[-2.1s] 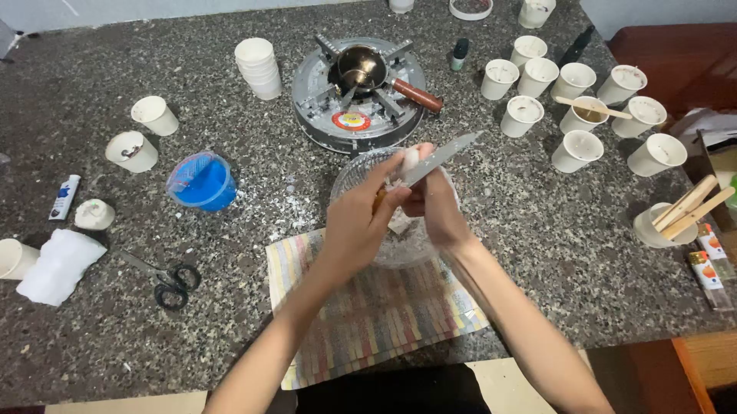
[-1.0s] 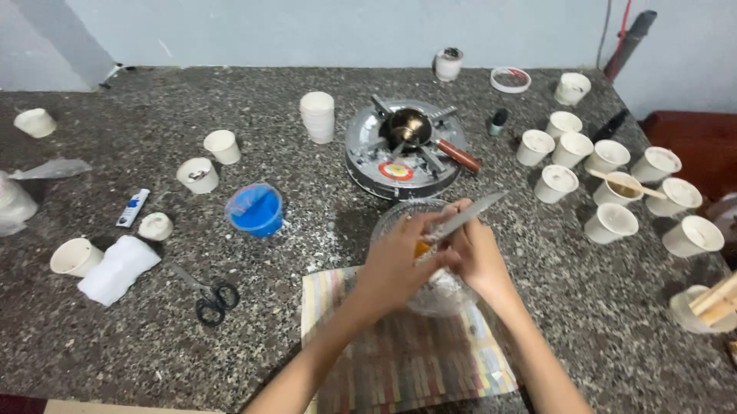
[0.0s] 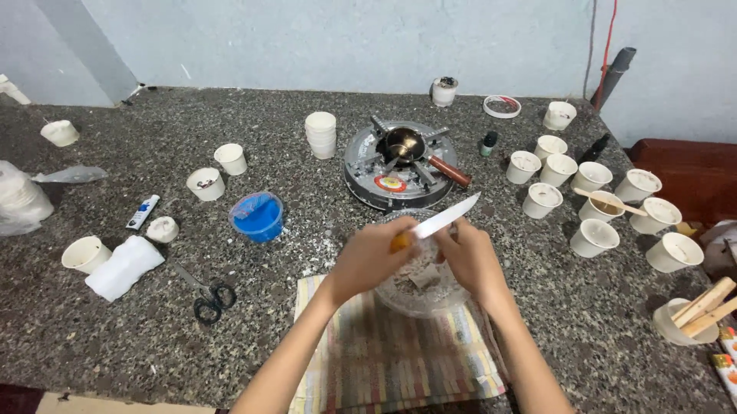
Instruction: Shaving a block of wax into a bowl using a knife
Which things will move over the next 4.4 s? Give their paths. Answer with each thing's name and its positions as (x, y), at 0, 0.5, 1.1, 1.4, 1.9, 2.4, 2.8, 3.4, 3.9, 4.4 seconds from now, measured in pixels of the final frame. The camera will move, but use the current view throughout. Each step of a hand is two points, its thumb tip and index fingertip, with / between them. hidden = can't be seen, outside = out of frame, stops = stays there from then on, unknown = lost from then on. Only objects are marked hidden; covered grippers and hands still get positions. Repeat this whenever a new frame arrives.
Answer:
knife with yellow handle: (424, 230) (397, 236) (376, 243) (405, 226) (435, 219) (444, 229) (446, 237) stops
white wax block: (434, 239) (432, 246) (466, 226) (456, 226) (448, 224) (447, 219) (450, 221) (447, 220) (455, 218) (451, 223)
left hand: (418, 248)/(421, 234) (398, 247)/(401, 230) (372, 254)/(374, 249) (401, 254)/(412, 231) (440, 225)/(445, 211) (442, 242)/(443, 208) (437, 250)/(445, 209) (443, 249)/(442, 217) (446, 247)/(444, 206) (446, 254)/(442, 207)
right hand: (435, 231)/(438, 244) (434, 238)/(438, 255) (469, 200)/(451, 230) (456, 199)/(449, 227) (444, 202)/(446, 237) (459, 202)/(424, 222) (459, 201)/(438, 231) (450, 196)/(446, 236) (457, 197)/(458, 236) (463, 205)/(438, 227)

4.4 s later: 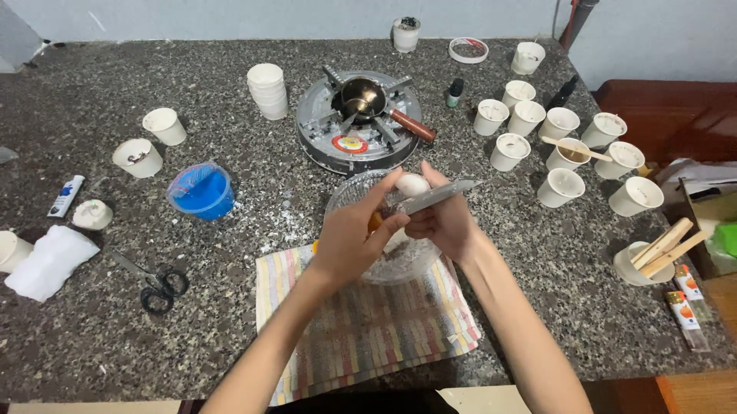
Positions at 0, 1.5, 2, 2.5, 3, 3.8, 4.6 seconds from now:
knife with yellow handle: (409, 207) (408, 203) (400, 194) (411, 203) (411, 203) (404, 197) (411, 204)
white wax block: (412, 186) (405, 189) (397, 191) (408, 187) (402, 193) (403, 189) (411, 190)
left hand: (406, 222)/(400, 171) (407, 215)/(398, 176) (402, 203)/(396, 178) (409, 217)/(403, 171) stops
right hand: (424, 166)/(400, 192) (410, 159)/(404, 202) (413, 159)/(388, 196) (414, 151)/(392, 190) (415, 168)/(393, 188) (411, 184)/(389, 202) (417, 167)/(403, 194)

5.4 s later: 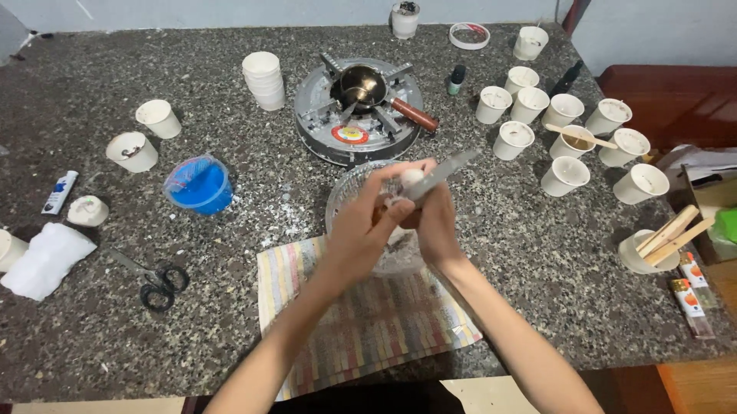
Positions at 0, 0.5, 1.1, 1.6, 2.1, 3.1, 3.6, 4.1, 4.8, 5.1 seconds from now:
knife with yellow handle: (413, 192) (413, 194) (399, 186) (399, 186) (396, 178) (412, 196) (410, 205) (406, 193) (415, 206) (417, 205)
left hand: (412, 199)/(407, 171) (413, 204)/(411, 170) (394, 189)/(408, 163) (395, 190)/(405, 167) (386, 185)/(397, 173) (406, 204)/(408, 172) (412, 217)/(404, 159) (410, 201)/(404, 163) (416, 216)/(399, 156) (418, 212)/(401, 161)
right hand: (426, 168)/(401, 176) (428, 181)/(413, 166) (427, 177)/(418, 166) (420, 181)/(411, 168) (405, 187)/(406, 174) (440, 154)/(400, 170) (433, 155)/(396, 174) (437, 153)/(406, 187) (435, 153)/(400, 187) (421, 161)/(397, 185)

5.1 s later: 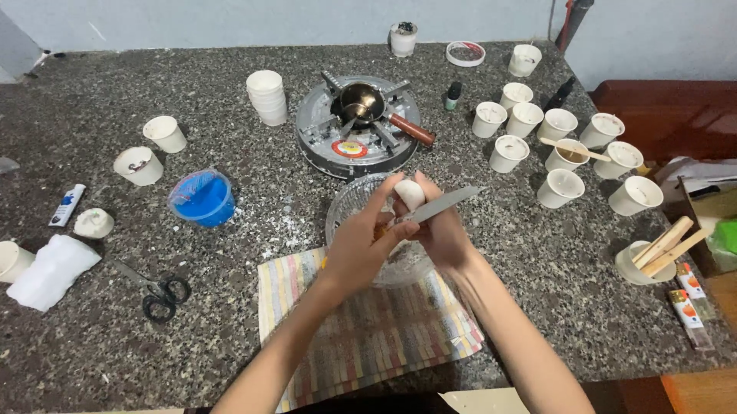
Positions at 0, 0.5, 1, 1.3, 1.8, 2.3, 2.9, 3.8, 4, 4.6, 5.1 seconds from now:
left hand: (415, 223)/(399, 174) (415, 226)/(400, 179) (415, 223)/(398, 178) (413, 221)/(395, 175) (415, 224)/(412, 180) (417, 226)/(398, 175) (413, 226)/(395, 175) (416, 228)/(400, 180) (411, 223)/(401, 184) (413, 228)/(400, 184) (410, 224)/(396, 196)
right hand: (418, 173)/(396, 197) (417, 173)/(394, 199) (416, 171)/(391, 193) (411, 161)/(395, 203) (417, 166)/(409, 209) (408, 180)/(393, 201) (415, 176)/(394, 194) (415, 183)/(390, 193) (414, 183)/(392, 196) (418, 180)/(398, 194) (407, 182)/(373, 196)

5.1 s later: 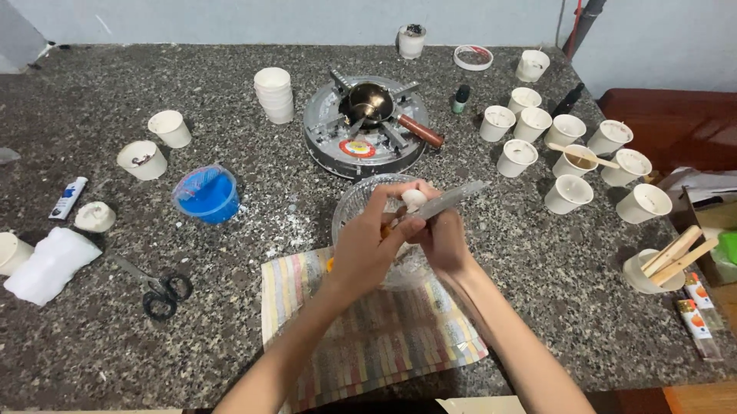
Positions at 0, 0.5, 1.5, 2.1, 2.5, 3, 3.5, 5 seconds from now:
knife with yellow handle: (420, 214) (420, 209) (422, 210) (418, 212) (413, 206) (405, 195) (420, 210) (405, 207)
white wax block: (413, 200) (409, 202) (417, 195) (420, 195) (415, 200) (411, 212) (428, 193) (436, 193)
left hand: (422, 222)/(408, 193) (419, 216)/(403, 204) (420, 218)/(409, 191) (421, 219)/(414, 192) (413, 209)/(407, 201) (414, 203)/(406, 205) (422, 216)/(418, 188) (413, 232)/(411, 212)
right hand: (420, 179)/(384, 193) (416, 179)/(403, 210) (425, 174)/(404, 195) (434, 166)/(425, 212) (432, 169)/(420, 218) (416, 183)/(416, 224) (447, 163)/(423, 202) (440, 171)/(418, 198)

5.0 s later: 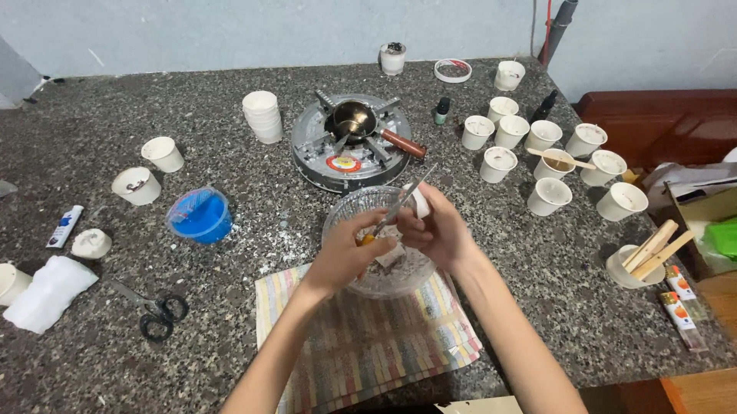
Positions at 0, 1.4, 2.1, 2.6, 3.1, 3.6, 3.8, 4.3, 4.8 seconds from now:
knife with yellow handle: (388, 217) (376, 213) (373, 228) (360, 219) (359, 234) (352, 248) (333, 240) (368, 206) (389, 203)
white wax block: (418, 202) (431, 193) (437, 188) (437, 190) (434, 193) (431, 194) (429, 196) (420, 202) (410, 208)
left hand: (396, 241)/(394, 222) (372, 242)/(367, 232) (371, 213)/(370, 191) (377, 234)/(378, 244) (378, 234)/(386, 243) (364, 247)/(371, 244) (351, 233)/(354, 230) (370, 206)/(388, 181) (378, 215)/(389, 186)
right hand: (420, 181)/(401, 208) (440, 172)/(418, 192) (455, 167)/(428, 184) (455, 169)/(425, 186) (444, 177)/(421, 190) (437, 177)/(416, 189) (436, 179)/(415, 191) (422, 171)/(426, 218) (407, 187)/(410, 217)

